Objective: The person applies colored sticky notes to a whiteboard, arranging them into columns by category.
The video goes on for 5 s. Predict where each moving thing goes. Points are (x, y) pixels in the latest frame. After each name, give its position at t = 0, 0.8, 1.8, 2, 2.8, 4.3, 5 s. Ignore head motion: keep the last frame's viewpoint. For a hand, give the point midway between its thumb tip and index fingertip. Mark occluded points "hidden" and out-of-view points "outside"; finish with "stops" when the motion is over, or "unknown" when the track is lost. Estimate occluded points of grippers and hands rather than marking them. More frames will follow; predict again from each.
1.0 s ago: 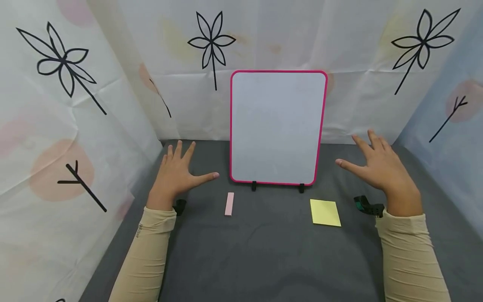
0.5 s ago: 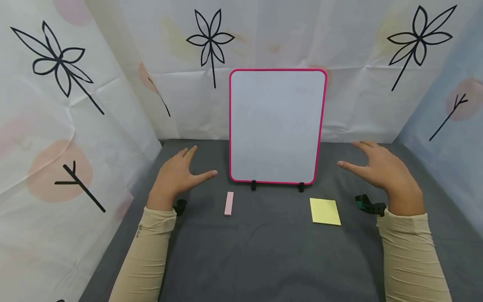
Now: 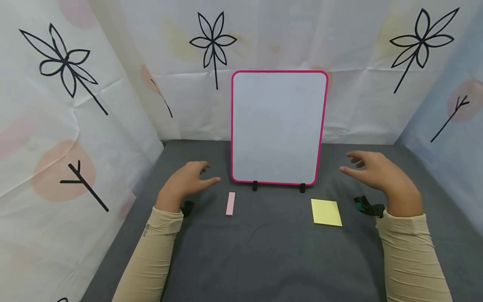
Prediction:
left hand: (213, 174) (250, 184) (313, 207) (319, 208) (321, 218) stops
right hand: (344, 163) (331, 184) (327, 209) (326, 213) stops

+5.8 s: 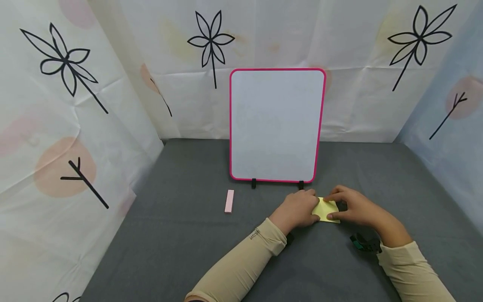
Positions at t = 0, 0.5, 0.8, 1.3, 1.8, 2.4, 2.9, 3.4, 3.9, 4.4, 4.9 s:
yellow square sticky note: (326, 209) (326, 209) (325, 207) (326, 205) (325, 204) (326, 203) (327, 201) stops
left hand: (317, 216) (317, 216) (314, 213) (315, 211) (316, 210) (323, 205) (320, 216) (320, 218) stops
right hand: (324, 212) (325, 210) (326, 209) (326, 210) (326, 207) (329, 205) stops

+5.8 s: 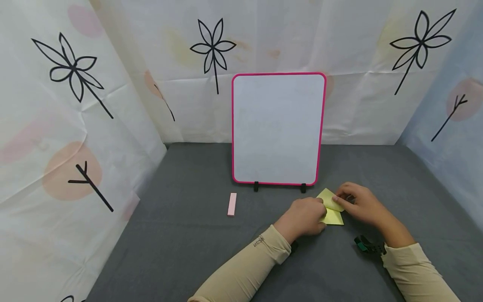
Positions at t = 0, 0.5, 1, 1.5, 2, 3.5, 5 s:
yellow square sticky note: (330, 200) (330, 199) (330, 198) (331, 197) (332, 194) (337, 189) (334, 170)
left hand: (320, 225) (322, 226) (321, 227) (321, 227) (320, 227) (322, 227) (326, 217)
right hand: (334, 202) (335, 200) (336, 199) (337, 197) (340, 196) (346, 188) (336, 172)

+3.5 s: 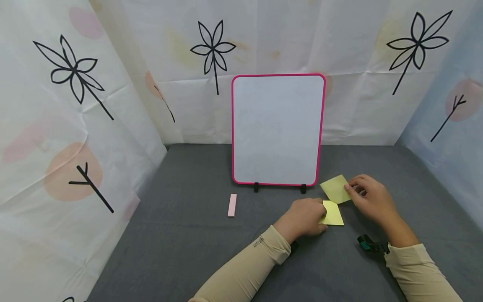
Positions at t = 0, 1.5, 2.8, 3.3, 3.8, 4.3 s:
yellow square sticky note: (337, 190) (333, 170) (301, 137) (304, 137) (300, 140) (299, 142)
left hand: (322, 227) (326, 217) (284, 178) (280, 177) stops
right hand: (346, 188) (336, 173) (305, 136) (309, 137) (304, 141) (302, 146)

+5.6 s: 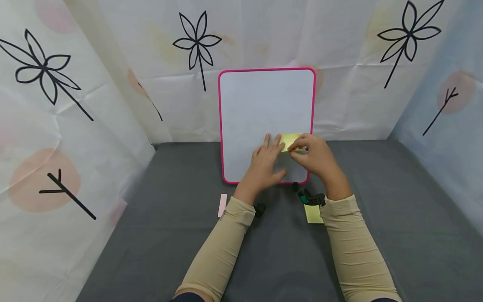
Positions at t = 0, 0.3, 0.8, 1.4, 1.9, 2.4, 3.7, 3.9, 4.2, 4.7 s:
right hand: (290, 152) (289, 152) (289, 153) (285, 146) (284, 145) (284, 146) (300, 145) stops

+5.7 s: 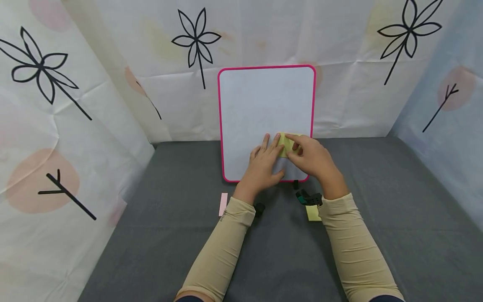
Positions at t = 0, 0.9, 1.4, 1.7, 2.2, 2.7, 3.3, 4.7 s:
right hand: (287, 144) (301, 143) (293, 146) (287, 148) (296, 145) (299, 145) (299, 145) (293, 148)

